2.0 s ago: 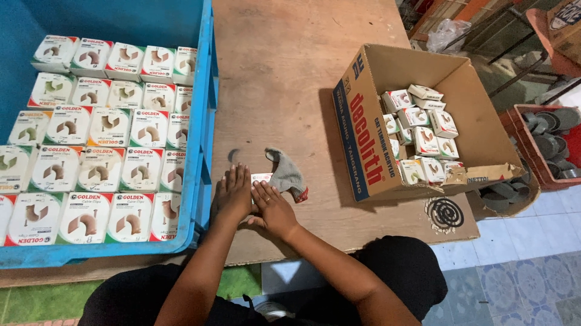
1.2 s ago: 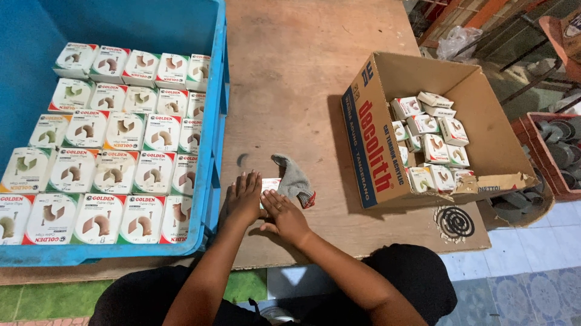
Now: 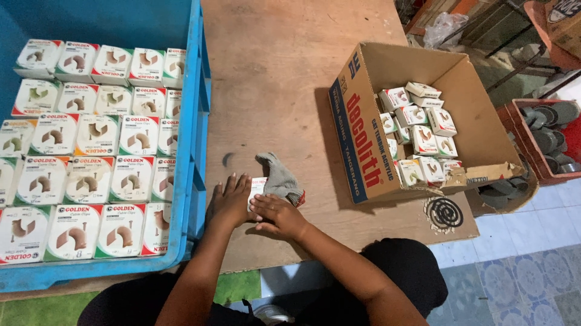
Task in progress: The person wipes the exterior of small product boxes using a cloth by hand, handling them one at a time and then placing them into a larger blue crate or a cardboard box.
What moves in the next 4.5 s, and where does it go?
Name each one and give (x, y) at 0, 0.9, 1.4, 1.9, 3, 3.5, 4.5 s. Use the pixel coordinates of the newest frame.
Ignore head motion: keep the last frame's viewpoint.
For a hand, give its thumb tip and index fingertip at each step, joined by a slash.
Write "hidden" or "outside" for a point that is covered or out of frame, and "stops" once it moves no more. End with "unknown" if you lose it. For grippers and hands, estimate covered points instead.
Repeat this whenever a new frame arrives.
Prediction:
right hand: (254, 229)/(252, 210) (255, 212)/(261, 183) (251, 221)/(253, 189) (255, 232)/(254, 200) (257, 234)/(252, 207) (260, 230)/(255, 206) (255, 214)/(254, 185)

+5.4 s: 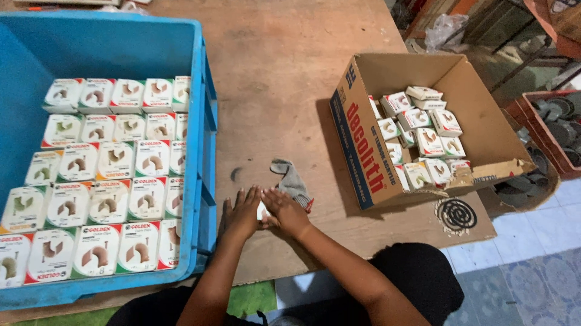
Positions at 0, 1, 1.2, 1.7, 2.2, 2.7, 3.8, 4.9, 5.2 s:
small white cable clip box: (262, 209) (266, 203) (267, 205) (266, 207) (266, 207) (270, 206) (267, 193) (272, 198) (271, 196)
left hand: (264, 224)/(258, 187) (269, 229)/(259, 190) (272, 230)/(260, 190) (264, 226)/(258, 187) (267, 228)/(259, 191) (269, 223)/(259, 190) (270, 207)/(263, 182) (266, 204)/(265, 192) (268, 215)/(270, 194)
right hand: (263, 219)/(261, 195) (268, 241)/(264, 219) (273, 235)/(269, 219) (265, 228)/(263, 204) (266, 221)/(268, 196) (272, 221)/(277, 193) (278, 214)/(270, 181) (279, 202)/(278, 190) (280, 212)/(279, 201)

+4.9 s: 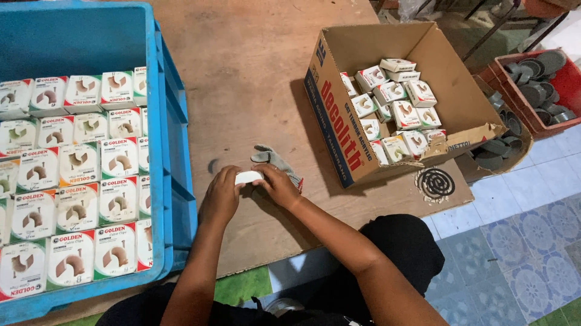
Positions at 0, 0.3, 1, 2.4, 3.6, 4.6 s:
gray glove wiping cloth: (278, 163) (278, 163) (278, 163) (266, 167) (269, 171) (269, 166)
left hand: (241, 185)/(239, 172) (245, 195)/(245, 173) (250, 201)/(247, 181) (247, 205)/(245, 179) (244, 208)/(237, 171) (242, 207)/(235, 166)
right hand: (255, 181)/(253, 169) (257, 192)/(255, 181) (267, 197)/(262, 181) (264, 203)/(254, 199) (245, 230)/(239, 200) (245, 218)/(240, 187)

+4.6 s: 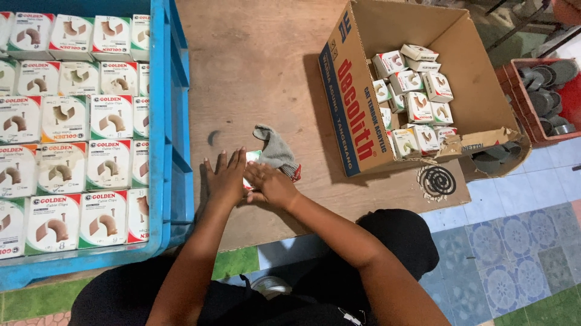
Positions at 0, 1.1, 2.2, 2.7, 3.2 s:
right hand: (248, 203)/(244, 170) (246, 183)/(245, 158) (251, 184)/(250, 167) (255, 191)/(253, 174) (262, 198)/(258, 180)

